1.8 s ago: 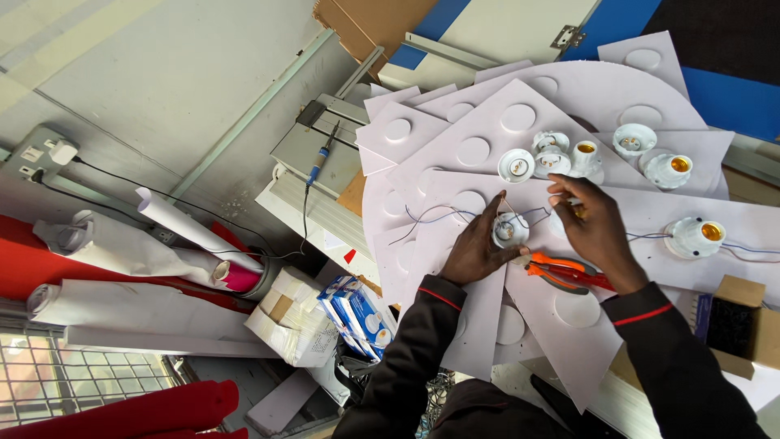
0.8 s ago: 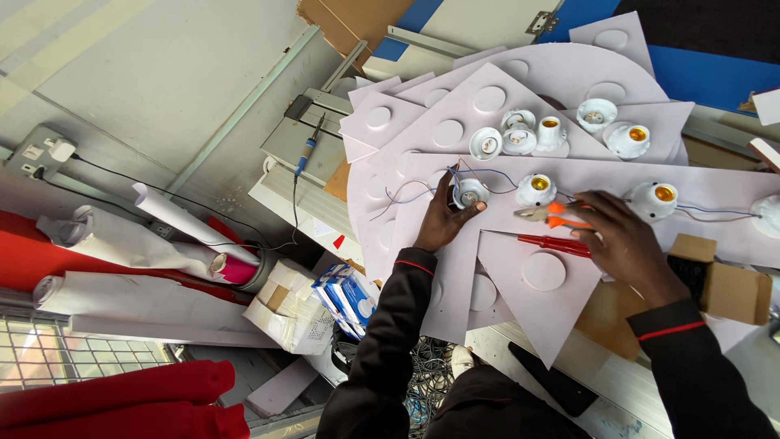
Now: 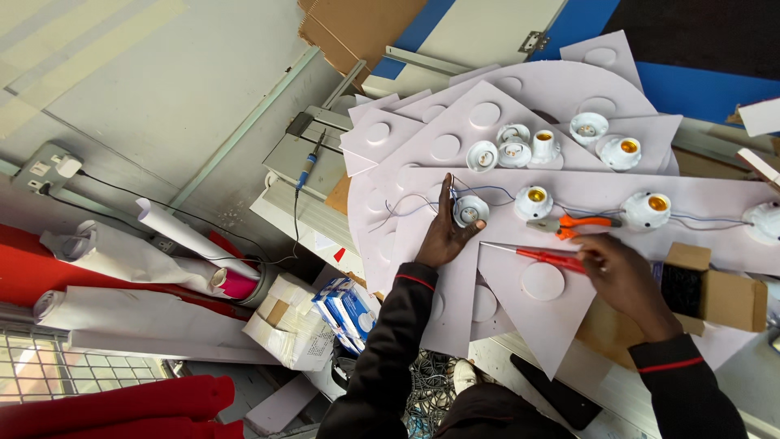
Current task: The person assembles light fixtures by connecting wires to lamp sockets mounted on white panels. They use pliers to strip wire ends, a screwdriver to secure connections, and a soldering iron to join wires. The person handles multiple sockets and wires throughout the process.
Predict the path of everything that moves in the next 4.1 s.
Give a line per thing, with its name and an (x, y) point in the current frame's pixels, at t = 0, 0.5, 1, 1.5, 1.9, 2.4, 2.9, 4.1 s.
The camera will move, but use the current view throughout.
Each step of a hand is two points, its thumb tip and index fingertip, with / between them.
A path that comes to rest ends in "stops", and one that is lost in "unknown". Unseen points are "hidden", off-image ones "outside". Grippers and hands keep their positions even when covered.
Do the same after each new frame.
red screwdriver: (546, 257) (558, 243) (538, 167) (520, 159) (522, 161) (524, 161) (522, 159) (514, 142)
white lamp socket: (470, 212) (462, 198) (468, 197) (467, 201) (466, 201) (464, 200) (468, 201) (472, 203)
left hand: (481, 223)/(446, 176) (467, 204)/(447, 167) (479, 217)/(465, 170) (482, 217)/(471, 182) (478, 215)/(467, 182) (478, 214)/(468, 183) (480, 216)/(470, 186) (486, 219)/(471, 183)
right hand: (586, 254)/(572, 241) (586, 255)/(586, 237) (557, 161)/(567, 152) (541, 144)/(552, 142) (541, 147)/(553, 142) (543, 147)/(556, 142) (540, 146)/(547, 136) (543, 131)/(550, 101)

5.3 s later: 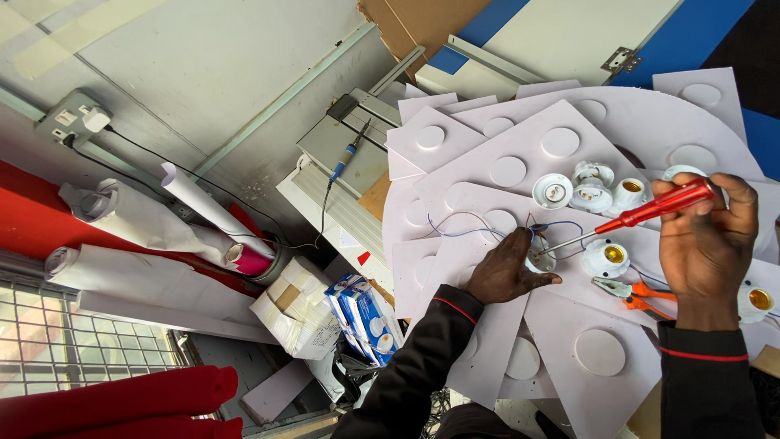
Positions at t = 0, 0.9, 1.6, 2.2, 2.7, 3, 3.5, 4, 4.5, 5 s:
red screwdriver: (631, 217) (623, 223) (622, 211) (626, 222) (629, 221) (629, 224) (621, 223) (600, 220) (591, 218) (589, 226)
left hand: (557, 281)/(542, 232) (555, 283)/(540, 234) (555, 282)/(540, 233) (555, 280)/(539, 230) (556, 279)/(540, 229) (557, 279)/(541, 229) (554, 283)/(544, 230) (539, 283)/(546, 232) stops
right hand: (693, 209)/(718, 182) (687, 203)/(703, 194) (674, 199)/(695, 167) (646, 203)/(699, 182) (649, 206)/(702, 185) (648, 208)/(703, 188) (673, 207)/(693, 192) (653, 206)/(635, 175) (630, 198)/(620, 178) (620, 217)/(620, 195)

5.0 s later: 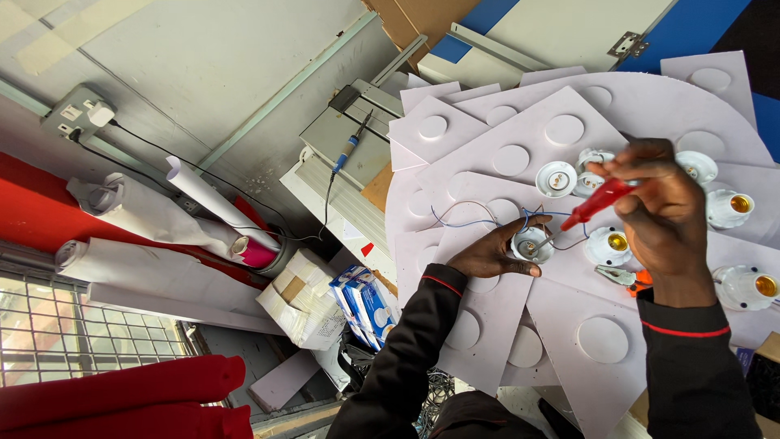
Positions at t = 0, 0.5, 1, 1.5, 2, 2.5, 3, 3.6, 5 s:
red screwdriver: (586, 209) (591, 205) (587, 204) (598, 197) (638, 222) (569, 305) (580, 307) stops
left hand: (540, 274)/(551, 220) (538, 270)/(549, 221) (538, 271)/(550, 220) (538, 271)/(549, 221) (540, 268)/(543, 216) (541, 267)/(526, 195) (544, 276)/(545, 225) (540, 269)/(536, 224) (530, 268)/(534, 212)
right hand: (618, 200)/(618, 177) (644, 184)/(630, 157) (624, 182)/(633, 166) (646, 175)/(655, 144) (629, 200)/(635, 177) (561, 271)/(553, 270) (547, 226)/(546, 214) (567, 221)/(565, 218) (561, 240)/(550, 236)

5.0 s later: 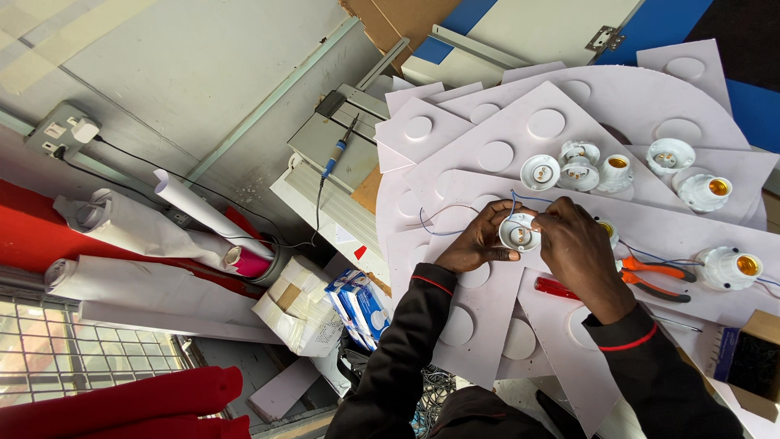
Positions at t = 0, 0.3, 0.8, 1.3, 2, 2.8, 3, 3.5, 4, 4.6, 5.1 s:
left hand: (518, 260)/(519, 204) (520, 263)/(521, 205) (522, 263)/(522, 207) (525, 260)/(521, 207) (528, 258)/(522, 210) (529, 263)/(524, 212) (526, 264)/(523, 213) (526, 263)/(526, 211) (526, 259)/(524, 208) (517, 238)/(513, 239) (517, 233)/(514, 232)
right hand: (547, 230)/(537, 227) (547, 236)/(533, 232) (544, 237)/(533, 227) (535, 239)/(531, 231) (535, 241)/(535, 231) (537, 241)/(537, 239) (537, 240)/(536, 238) (536, 241)/(531, 242) (537, 242)/(531, 241) (529, 230)/(523, 228) (529, 233)/(521, 233)

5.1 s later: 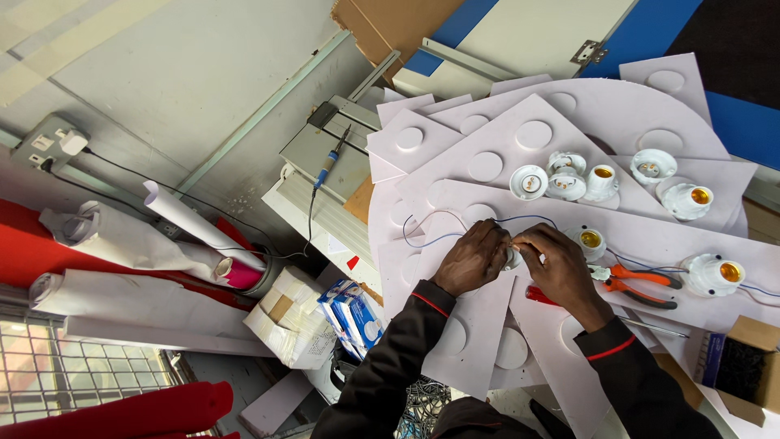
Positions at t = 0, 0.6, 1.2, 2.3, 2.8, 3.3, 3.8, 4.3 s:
red screwdriver: (545, 296) (545, 296) (545, 296) (545, 296) (545, 296) (545, 296) (560, 311) (586, 275)
thin red and blue wires: (518, 230) (519, 229) (524, 230) (515, 223) (510, 234) (533, 261) stops
left hand: (507, 244)/(504, 242) (501, 246)/(506, 240) (517, 268)/(501, 224) (515, 267)/(498, 228) stops
right hand: (519, 244)/(511, 244) (521, 243)/(516, 241) (523, 250)/(519, 247) (517, 249)/(514, 248) (512, 239)/(505, 227) (607, 267)/(602, 265) (561, 305)/(557, 291) (571, 213)/(591, 191)

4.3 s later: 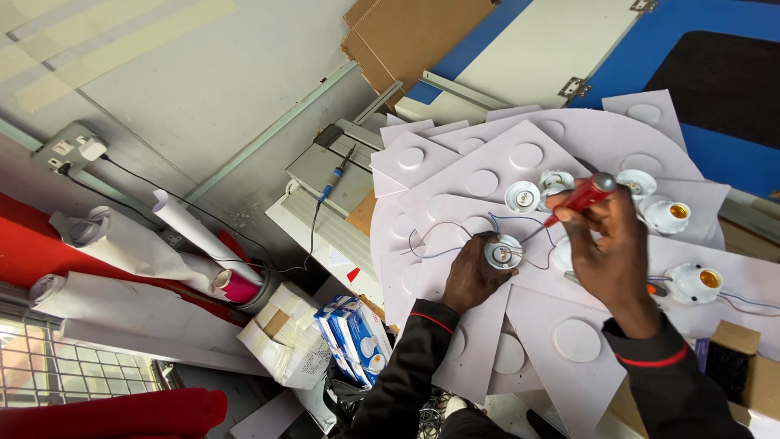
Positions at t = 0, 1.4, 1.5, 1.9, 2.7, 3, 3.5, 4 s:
red screwdriver: (570, 205) (519, 189) (518, 186) (514, 186) (479, 187) (485, 184) (486, 167) (485, 158)
right hand: (561, 211)/(579, 191) (537, 211)/(547, 190) (537, 209)/(548, 192) (533, 212)/(544, 196) (506, 210)/(492, 181) (507, 207)/(497, 178) (519, 203)/(503, 167) (502, 213)/(498, 178)

